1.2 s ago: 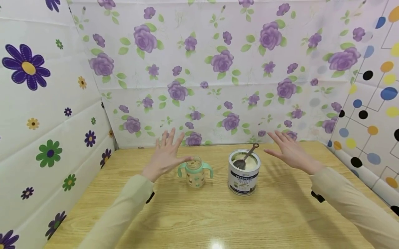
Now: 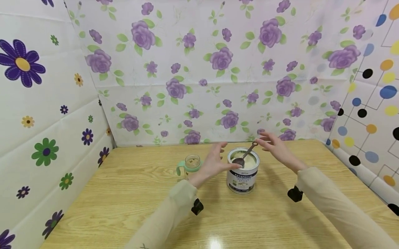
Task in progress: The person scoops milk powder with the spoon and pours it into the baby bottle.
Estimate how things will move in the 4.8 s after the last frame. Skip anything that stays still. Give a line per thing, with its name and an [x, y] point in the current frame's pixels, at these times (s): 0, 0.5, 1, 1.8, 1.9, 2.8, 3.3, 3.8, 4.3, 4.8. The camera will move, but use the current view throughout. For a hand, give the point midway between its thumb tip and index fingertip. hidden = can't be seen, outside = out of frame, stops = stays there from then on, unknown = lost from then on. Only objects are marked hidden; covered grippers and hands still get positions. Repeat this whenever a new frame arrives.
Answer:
dark brown spoon: [245, 155] [245, 155] [245, 154] [246, 153] [246, 153] [250, 148] [247, 152] stops
left hand: [230, 153] [234, 156] stops
right hand: [254, 136] [250, 141] [248, 142] [248, 140] [248, 140] [252, 136] [249, 142] [248, 146] [249, 146] [253, 142]

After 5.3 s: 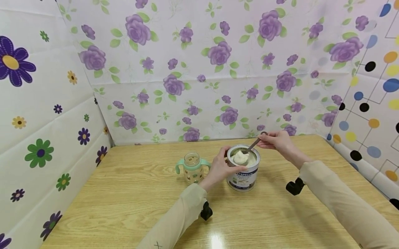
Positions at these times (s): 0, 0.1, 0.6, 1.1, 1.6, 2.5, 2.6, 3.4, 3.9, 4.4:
dark brown spoon: [249, 149] [250, 149] [249, 147] [250, 147] [250, 147] [252, 145] [252, 145] [251, 139] [243, 137] [231, 136]
left hand: [236, 155] [236, 156] [236, 156] [236, 156] [236, 156] [236, 155] [235, 155] [226, 143] [209, 141] [194, 143]
right hand: [255, 137] [255, 136] [255, 135] [255, 135] [255, 134] [258, 133] [258, 133] [258, 129] [250, 127] [237, 125]

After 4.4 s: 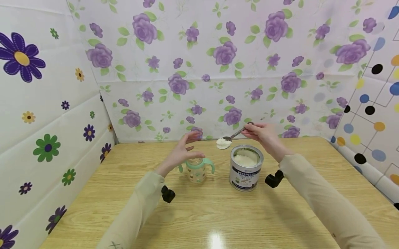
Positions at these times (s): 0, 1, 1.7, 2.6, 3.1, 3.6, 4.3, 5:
dark brown spoon: [234, 136] [219, 139] [212, 142] [205, 144] [203, 146] stops
left hand: [198, 142] [192, 158] [195, 160] stops
right hand: [241, 125] [226, 129] [219, 131] [211, 134] [208, 136] stops

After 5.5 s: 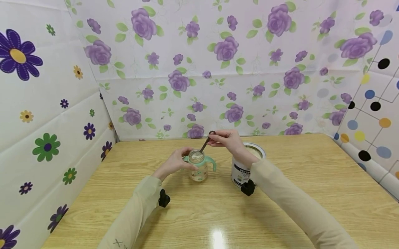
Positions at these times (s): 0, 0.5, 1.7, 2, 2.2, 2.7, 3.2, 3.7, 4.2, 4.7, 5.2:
dark brown spoon: [203, 147] [204, 149] [203, 147] [204, 144] [204, 143] [210, 138] [229, 129] [248, 128] [259, 132] [261, 142] [257, 148]
right hand: [207, 135] [208, 139] [209, 135] [210, 134] [211, 132] [217, 127] [238, 119] [256, 117] [267, 121] [267, 127] [262, 133]

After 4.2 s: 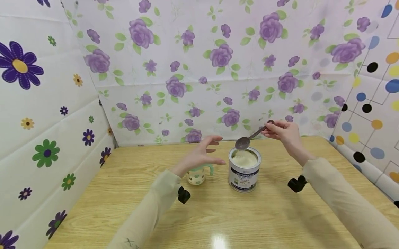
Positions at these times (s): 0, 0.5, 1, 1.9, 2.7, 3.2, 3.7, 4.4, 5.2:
dark brown spoon: [254, 135] [256, 144] [252, 150] [251, 152] [252, 146] [246, 150] [247, 152] [250, 149] [250, 148]
left hand: [221, 148] [231, 155] [236, 157] stops
right hand: [262, 124] [262, 130] [257, 136] [257, 137] [256, 134] [248, 140] [251, 139] [258, 135] [259, 134]

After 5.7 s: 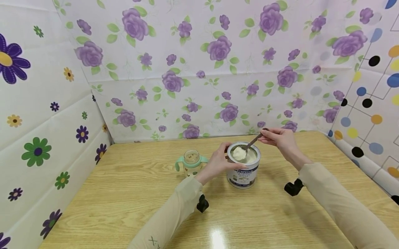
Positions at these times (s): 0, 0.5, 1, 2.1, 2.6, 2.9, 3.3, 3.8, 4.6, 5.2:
dark brown spoon: [249, 145] [249, 145] [250, 143] [250, 138] [242, 134] [236, 133] [227, 134] [218, 135] [205, 139] [202, 141]
left hand: [236, 153] [236, 153] [236, 154] [227, 145] [209, 137] [199, 137] [191, 144] [188, 153] [191, 158] [190, 158]
right hand: [258, 131] [258, 131] [258, 130] [260, 125] [251, 122] [245, 121] [236, 121] [226, 122] [214, 126] [209, 127]

